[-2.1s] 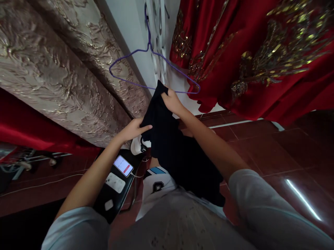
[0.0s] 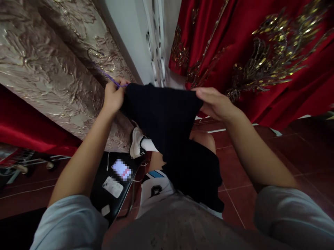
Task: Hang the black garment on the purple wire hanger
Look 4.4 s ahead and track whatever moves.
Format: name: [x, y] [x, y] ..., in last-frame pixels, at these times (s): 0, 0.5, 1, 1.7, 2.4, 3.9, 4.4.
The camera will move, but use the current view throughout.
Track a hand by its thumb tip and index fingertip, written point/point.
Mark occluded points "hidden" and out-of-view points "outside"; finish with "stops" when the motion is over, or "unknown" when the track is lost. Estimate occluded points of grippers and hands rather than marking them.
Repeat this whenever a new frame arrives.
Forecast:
black garment: [172, 132] [155, 160] [163, 135] [169, 129] [175, 120] [170, 135] [177, 139]
purple wire hanger: [117, 85] [139, 111] [173, 68] [167, 66] stops
left hand: [129, 79]/[129, 85] [156, 102]/[160, 82] unknown
right hand: [191, 89]/[182, 95] [159, 125]/[158, 96] [186, 109]/[197, 80] [182, 109]/[193, 85] [171, 137]/[174, 148] [163, 110]/[168, 116] [185, 127]/[187, 130]

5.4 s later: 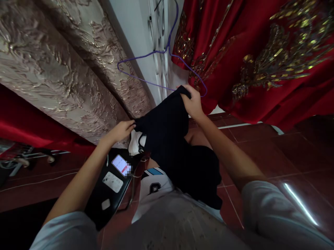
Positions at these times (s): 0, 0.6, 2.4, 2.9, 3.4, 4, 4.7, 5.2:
black garment: [172, 142] [177, 140] [180, 118] [189, 113] [191, 94] [166, 150] [171, 117] [183, 120]
purple wire hanger: [167, 58] [167, 58] [166, 53] [182, 38] outside [133, 117] [149, 33] [156, 56]
left hand: [136, 126]/[136, 129] [129, 111]/[131, 113] [152, 66]/[151, 57] [137, 79]/[140, 81] [152, 78]/[152, 73] [136, 124]/[142, 125] [139, 113]/[141, 98] [167, 126]/[163, 116]
right hand: [177, 93]/[173, 91] [195, 90]/[203, 97] unknown

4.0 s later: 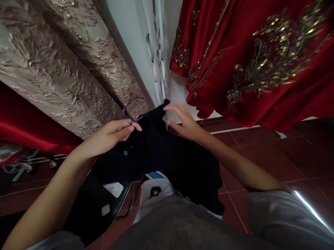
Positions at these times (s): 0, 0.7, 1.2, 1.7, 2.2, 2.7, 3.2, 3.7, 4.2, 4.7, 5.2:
black garment: [164, 153] [169, 122] [179, 125] [174, 122] [166, 125] [167, 135] [174, 140] [175, 161] [172, 152] [171, 146] [179, 120]
purple wire hanger: [133, 122] [147, 53] [152, 71] [152, 71] [152, 71] [152, 71] [152, 71] [152, 71] [152, 71] [155, 72] [155, 64]
left hand: [136, 128]/[142, 129] [139, 119]/[141, 104] [165, 130]/[161, 121] [166, 141]/[164, 138] [174, 136]/[174, 137] [162, 93]/[159, 91] [135, 113]/[134, 119] [163, 119]/[166, 116] [148, 141]/[145, 139] [129, 91]/[130, 90] [132, 80]/[130, 83]
right hand: [167, 124]/[163, 116] [222, 60]/[209, 70] [192, 113]/[199, 115] [169, 137]/[172, 149] [169, 95]/[167, 109] [163, 85]/[164, 98] [157, 121]/[161, 128] [161, 128]/[161, 131] [171, 104]/[166, 102] [180, 103]/[180, 106] [217, 71]/[215, 76]

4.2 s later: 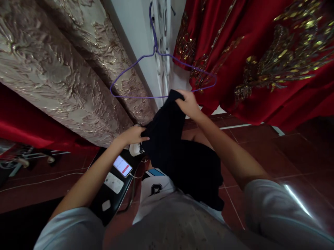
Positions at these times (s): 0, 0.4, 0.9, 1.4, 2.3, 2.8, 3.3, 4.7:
black garment: [175, 149] [175, 144] [185, 116] [181, 115] [154, 163] [170, 121] [173, 130] [172, 128]
purple wire hanger: [157, 60] [165, 57] [162, 50] [163, 50] [144, 101] [181, 30] [175, 52] [175, 52]
left hand: [149, 138]/[146, 135] [130, 83]/[131, 82] [134, 70]/[131, 74] [135, 74]/[134, 73] [167, 94]/[175, 94] [122, 107]/[131, 95] [173, 161]/[166, 148] [162, 147]/[160, 140]
right hand: [175, 98]/[169, 96] [185, 97]/[185, 101] [231, 61]/[227, 67] unknown

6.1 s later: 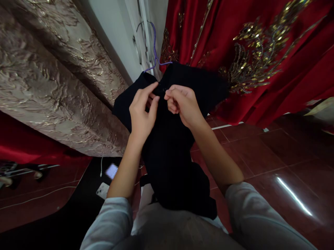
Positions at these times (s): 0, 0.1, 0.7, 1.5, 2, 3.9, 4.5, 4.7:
black garment: [168, 135] [168, 135] [168, 142] [164, 170] [165, 153] [167, 123] [167, 147] [157, 169]
purple wire hanger: [157, 65] [157, 65] [157, 65] [157, 65] [157, 65] [150, 64] [125, 88] [128, 123]
left hand: [159, 99]/[157, 92] [163, 94]/[161, 93] [109, 99]/[111, 102] [161, 126]/[163, 125] [144, 136]/[142, 136] [121, 87]/[124, 83] [127, 85]/[140, 86] [138, 127]/[142, 122]
right hand: [162, 86]/[168, 98] [163, 87]/[168, 98] [154, 121]/[158, 126] [158, 133]/[160, 121] [160, 102]/[154, 101] [215, 64]/[202, 80] [182, 148]/[170, 132] [172, 162]/[156, 149]

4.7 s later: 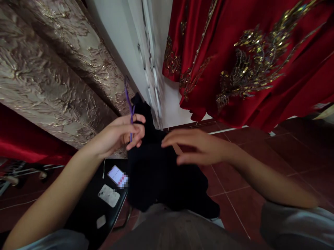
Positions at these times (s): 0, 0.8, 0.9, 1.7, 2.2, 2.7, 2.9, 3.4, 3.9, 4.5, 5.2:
black garment: [159, 170] [158, 125] [161, 129] [166, 137] [163, 130] [161, 130] [161, 131] [160, 127] [162, 137] [159, 149] [159, 175]
purple wire hanger: [132, 125] [135, 46] [139, 55] [144, 77] stops
left hand: [142, 129]/[146, 124] [139, 126]/[146, 116] [147, 131]/[150, 120] [153, 132]/[153, 128] [161, 146]/[157, 140] [163, 145]/[164, 147] [160, 146]/[162, 146] [161, 143]/[158, 139] [153, 112]/[148, 102] [104, 106]/[108, 109] [159, 128]/[164, 122]
right hand: [174, 164]/[159, 150] [205, 51]/[199, 62] [212, 61]/[206, 71] [185, 120]/[190, 120] [164, 141]/[168, 153] [165, 144]/[164, 152] [164, 144]/[165, 151] [161, 127]/[160, 133] [157, 93]/[159, 104] [148, 130]/[154, 134] [153, 130]/[152, 131]

